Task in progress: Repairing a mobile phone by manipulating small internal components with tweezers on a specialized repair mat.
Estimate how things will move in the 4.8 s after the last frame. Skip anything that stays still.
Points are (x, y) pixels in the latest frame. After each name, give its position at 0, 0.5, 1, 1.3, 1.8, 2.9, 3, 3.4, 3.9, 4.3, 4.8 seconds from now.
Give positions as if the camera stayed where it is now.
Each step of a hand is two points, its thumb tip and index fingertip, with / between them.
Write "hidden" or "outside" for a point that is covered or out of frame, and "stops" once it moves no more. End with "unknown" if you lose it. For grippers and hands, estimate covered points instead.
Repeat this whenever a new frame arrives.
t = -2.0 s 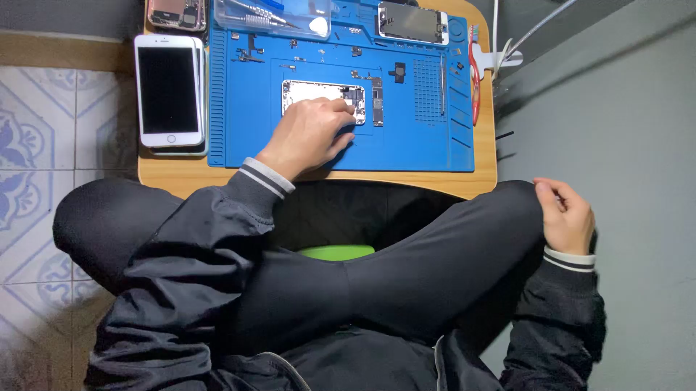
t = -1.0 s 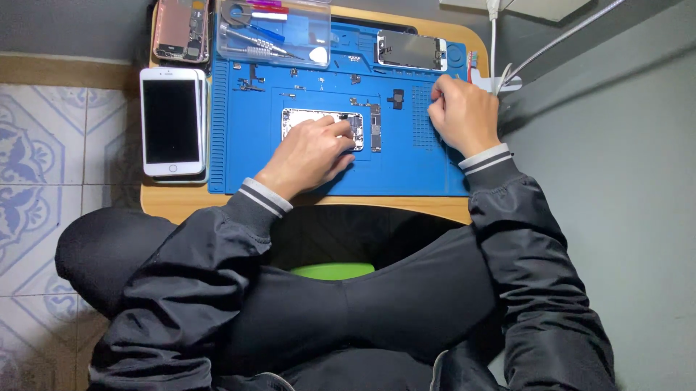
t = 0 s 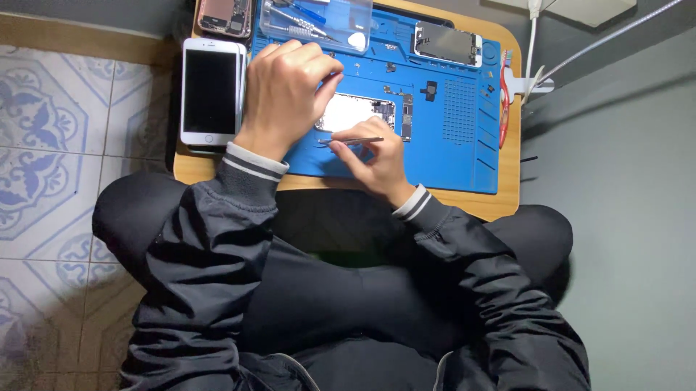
silver metal tweezers: (353, 140) (339, 146) (340, 140) (342, 140) (432, 128) (452, 126) (450, 128) (442, 136) stops
left hand: (340, 74)/(336, 72) (341, 74)/(335, 71) (342, 80)/(336, 76) (341, 82)/(337, 76) (389, 122)/(388, 129) (390, 122)/(393, 119) (389, 123)/(394, 119) (395, 129)/(398, 121) (394, 130)/(396, 123) stops
right hand: (332, 141)/(333, 140) (321, 146)/(322, 144) (320, 144)/(323, 141) (322, 144)/(324, 142) (411, 127)/(410, 122) (433, 120)/(432, 117) (432, 121)/(432, 119) (417, 130)/(418, 128) (418, 130)/(419, 130) (415, 133)/(417, 134) (415, 135)/(416, 135)

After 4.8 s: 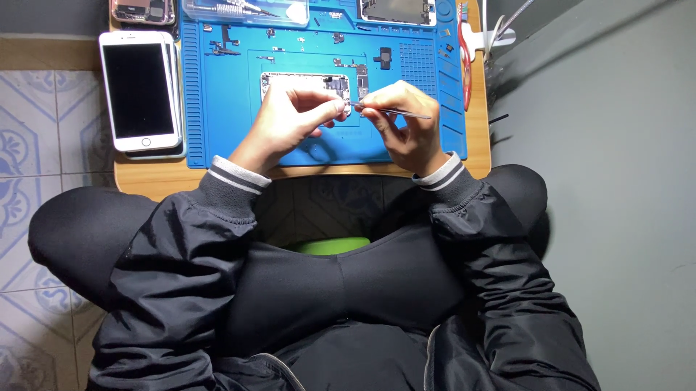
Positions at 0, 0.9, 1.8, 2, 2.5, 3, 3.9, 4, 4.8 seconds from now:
silver metal tweezers: (391, 111) (398, 103) (390, 113) (389, 113) (388, 113) (401, 91) (400, 94) (398, 99) (392, 109)
right hand: (361, 109)/(363, 108) (368, 100)/(370, 100) (360, 108)/(362, 110) (358, 108)/(359, 108) (361, 113)/(361, 108) (379, 90)/(381, 92) (378, 93)/(381, 95) (371, 94)/(373, 93) (361, 106)/(363, 106)

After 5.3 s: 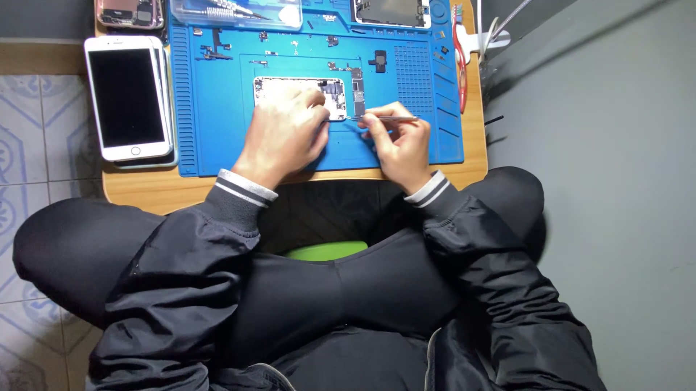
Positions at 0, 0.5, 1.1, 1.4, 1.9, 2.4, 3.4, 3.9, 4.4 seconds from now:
silver metal tweezers: (384, 119) (373, 120) (372, 117) (374, 115) (373, 120) stops
right hand: (370, 114)/(365, 116) (359, 116)/(356, 115) (358, 114)/(355, 113) (361, 112)/(358, 111) (358, 115)/(355, 114) stops

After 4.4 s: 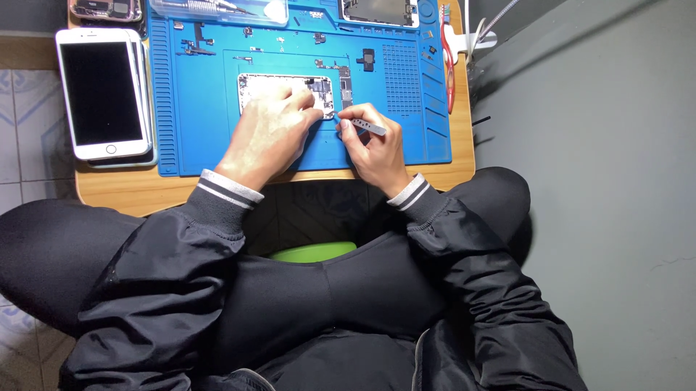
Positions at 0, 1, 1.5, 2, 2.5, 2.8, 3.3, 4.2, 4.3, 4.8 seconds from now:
silver metal tweezers: (359, 123) (359, 122) (359, 122) (359, 123) (359, 123) (360, 124) (361, 124) (333, 103) stops
right hand: (344, 118)/(340, 118) (346, 117)/(342, 117) (345, 117)/(342, 117) (344, 118)/(341, 117) (345, 118)/(341, 118) (346, 118)/(342, 117) (346, 118)/(342, 116) (325, 102)/(331, 108) stops

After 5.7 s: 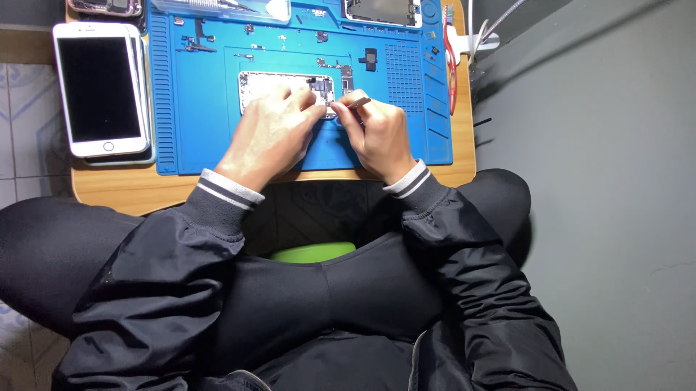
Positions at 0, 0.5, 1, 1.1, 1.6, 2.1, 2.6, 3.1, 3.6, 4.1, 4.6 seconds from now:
silver metal tweezers: (349, 105) (357, 104) (361, 108) (362, 107) (360, 107) (364, 106) (355, 105) (334, 98) (336, 97) (340, 96) (366, 88)
left hand: (309, 121)/(313, 117) (309, 124)/(318, 115) (311, 123)/(313, 118) (311, 124)/(314, 118) (310, 123)/(313, 117) (310, 124)/(314, 118) (309, 127)/(312, 118) (309, 127)/(309, 121) (310, 126)/(310, 120) (311, 124)/(310, 120) (319, 110)/(318, 118)
right hand: (337, 102)/(338, 110) (345, 98)/(341, 109) (346, 103)/(339, 109) (347, 102)/(339, 109) (347, 101)/(340, 108) (351, 100)/(343, 108) (342, 100)/(341, 108) (326, 97)/(334, 103) (328, 94)/(335, 102) (330, 94)/(337, 102) (350, 84)/(342, 105)

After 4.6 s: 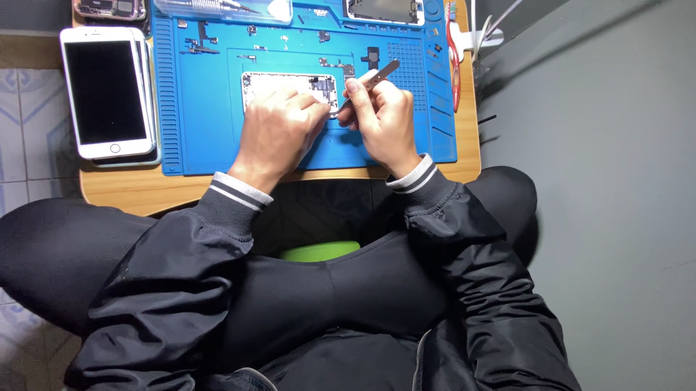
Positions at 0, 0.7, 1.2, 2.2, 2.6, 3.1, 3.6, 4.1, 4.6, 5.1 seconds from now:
silver metal tweezers: (368, 87) (368, 86) (385, 88) (377, 116) (376, 113) (378, 114) (384, 108) (381, 116) (383, 110) (378, 115)
left hand: (321, 109)/(321, 117) (332, 107)/(318, 114) (330, 109)/(323, 97) (328, 107)/(332, 93) (330, 102)/(335, 90) (330, 101)/(333, 89) (333, 105)/(336, 95) (337, 109)/(338, 104) stops
right hand: (352, 83)/(344, 103) (351, 83)/(346, 99) (373, 82)/(365, 86) (348, 110)/(345, 111) (351, 108)/(348, 108) (354, 108)/(348, 108) (357, 104)/(352, 104) (354, 110)/(351, 111) (358, 103)/(351, 106) (354, 108)/(348, 109)

